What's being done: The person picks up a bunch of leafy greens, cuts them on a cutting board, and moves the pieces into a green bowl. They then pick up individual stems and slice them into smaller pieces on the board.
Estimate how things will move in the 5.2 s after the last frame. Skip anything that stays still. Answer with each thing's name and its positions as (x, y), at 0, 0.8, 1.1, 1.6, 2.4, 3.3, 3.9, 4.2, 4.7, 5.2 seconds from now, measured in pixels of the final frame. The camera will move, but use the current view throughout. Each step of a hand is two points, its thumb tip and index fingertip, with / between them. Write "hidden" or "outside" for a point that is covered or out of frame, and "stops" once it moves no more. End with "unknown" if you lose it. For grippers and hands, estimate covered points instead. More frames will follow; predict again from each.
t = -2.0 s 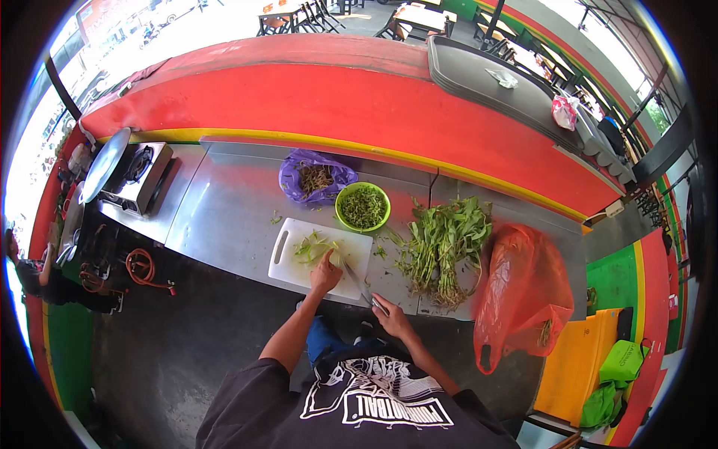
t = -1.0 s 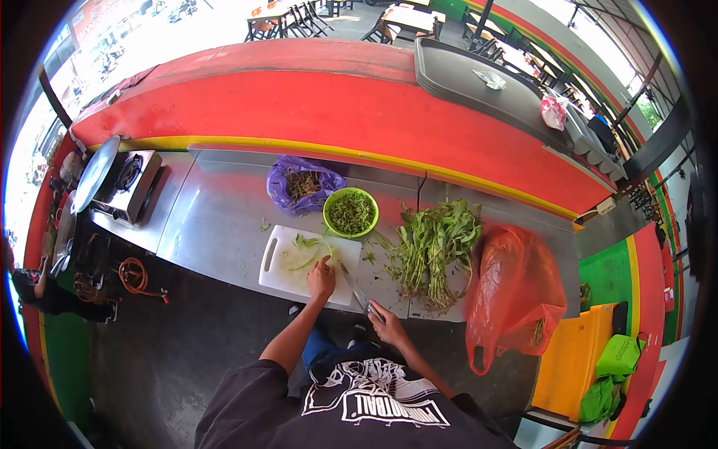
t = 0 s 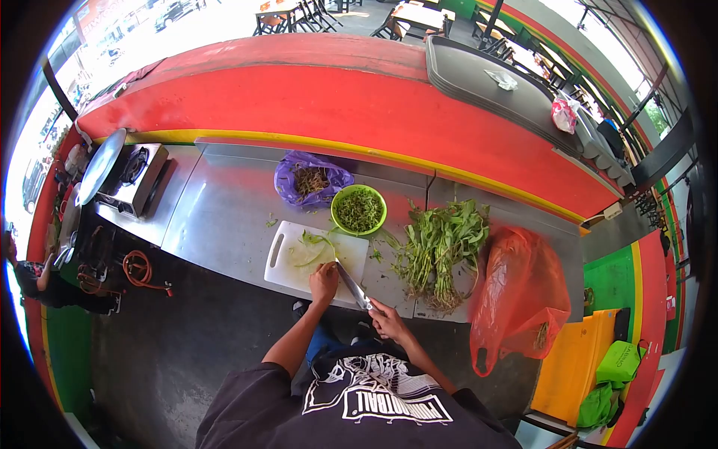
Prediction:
right hand: (370, 310)/(369, 295) (367, 308)/(366, 292) (369, 305)/(371, 289) (369, 305)/(370, 292) (368, 299)/(367, 284) stops

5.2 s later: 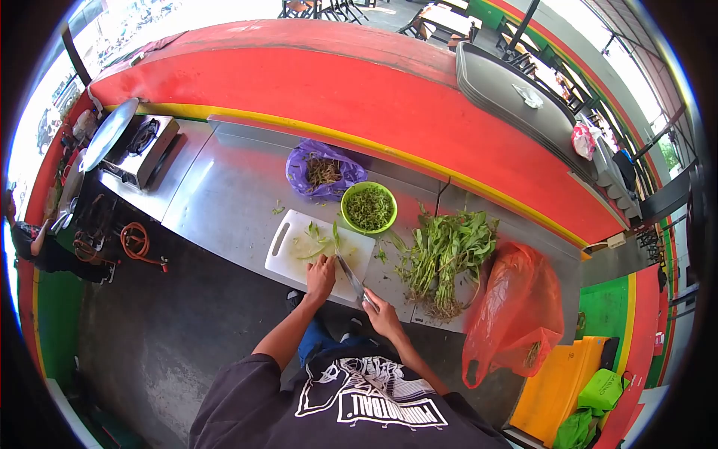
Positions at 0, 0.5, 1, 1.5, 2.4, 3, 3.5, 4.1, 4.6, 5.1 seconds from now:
kitchen knife: (353, 280) (355, 277) (354, 280) (353, 282) (361, 275) (332, 261) (316, 252) (311, 257) (321, 252) (355, 278)
green stem with leaves: (335, 238) (339, 242) (339, 243) (337, 241) (339, 241) (333, 241) (314, 234) (310, 235) stops
thin curved green stem: (311, 255) (311, 255) (311, 255) (311, 255) (312, 247) (300, 255) (295, 246) (296, 253) (300, 255) (331, 276)
left hand: (332, 263)/(334, 253) (333, 264)/(335, 255) (334, 269)/(336, 261) (335, 269)/(335, 263) (317, 254)/(315, 246) (300, 261)/(302, 254) (296, 251)/(299, 246) (298, 258)/(298, 255) (300, 259)/(300, 256) (335, 284)/(336, 275)
right hand: (364, 300)/(367, 286) (364, 295)/(366, 281) (363, 298)/(365, 283) (363, 301)/(364, 284) (359, 301)/(368, 288) (323, 279)/(336, 269) (310, 273)/(322, 262) (307, 277)/(317, 266) (310, 277)/(323, 267) (345, 303)/(356, 295)

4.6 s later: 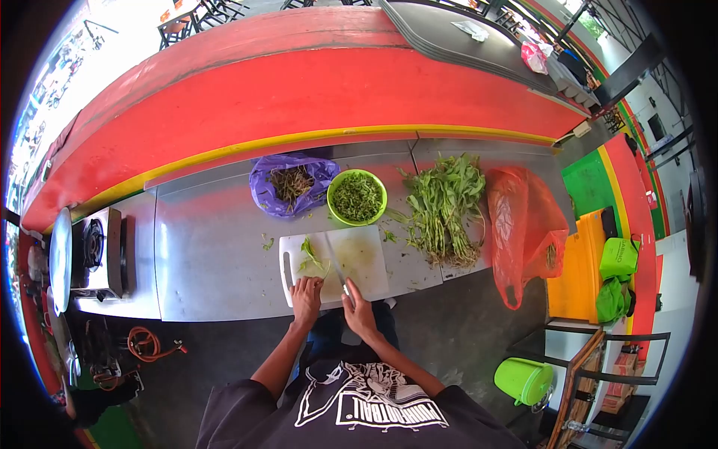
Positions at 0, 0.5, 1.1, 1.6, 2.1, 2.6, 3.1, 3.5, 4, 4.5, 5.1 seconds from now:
kitchen knife: (338, 266) (381, 273) (382, 276) (379, 284) (379, 285) (374, 272) (375, 280) (368, 267) (371, 276) (371, 276) (367, 268)
thin curved green stem: (319, 280) (357, 282) (355, 266) (359, 264) (361, 263) (361, 263) (359, 260) hidden hidden hidden hidden
left hand: (320, 282)/(319, 280) (364, 287)/(361, 278) (353, 270)/(358, 263) (353, 271)/(361, 261) (353, 272)/(362, 260) (353, 272)/(361, 259) (352, 268)/(359, 257) stops
right hand: (342, 295)/(346, 278) (386, 300)/(391, 287) (396, 303)/(398, 288) (393, 313)/(394, 297) (392, 314)/(392, 299) (380, 291)/(381, 273) (386, 304)/(386, 287) (376, 286)/(376, 269) (377, 295)/(379, 278) (378, 296)/(379, 278) (373, 287)/(374, 270)

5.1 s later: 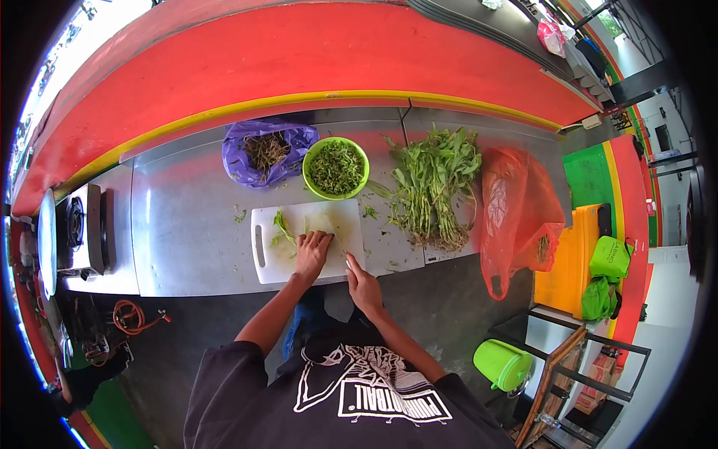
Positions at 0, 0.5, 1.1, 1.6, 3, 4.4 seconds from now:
kitchen knife: (342, 247) (342, 249) (344, 255) (339, 244) (336, 237) (331, 232)
right hand: (347, 268)/(350, 250) (348, 272)/(350, 253) (349, 277)/(352, 258) (347, 268)/(348, 249) (341, 263)/(345, 243) (336, 257)/(339, 236)

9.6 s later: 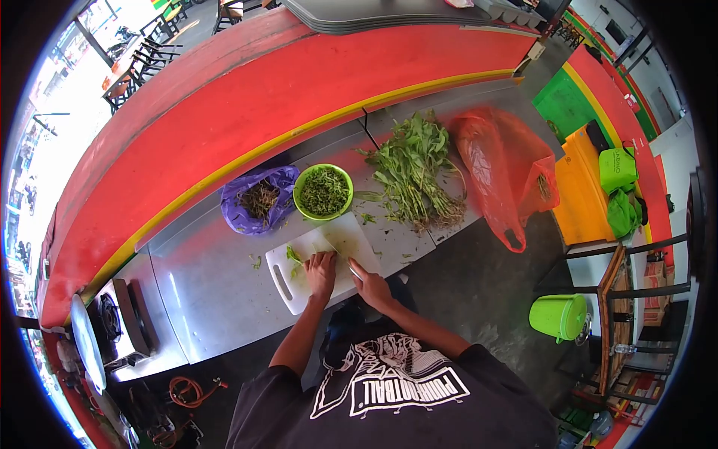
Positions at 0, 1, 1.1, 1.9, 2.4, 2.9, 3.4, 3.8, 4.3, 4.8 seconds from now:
kitchen knife: (341, 253) (347, 262) (342, 255) (340, 253) (346, 260) (342, 258) (341, 253) (344, 257) (350, 265) (345, 259)
right hand: (354, 275)/(351, 255) (359, 282)/(358, 261) (354, 276)/(353, 256) (351, 274)/(351, 253) (358, 280)/(358, 260) (358, 282)/(356, 262) (352, 276)/(352, 256) (355, 278)/(355, 257) (360, 287)/(361, 267) (354, 282)/(354, 261)

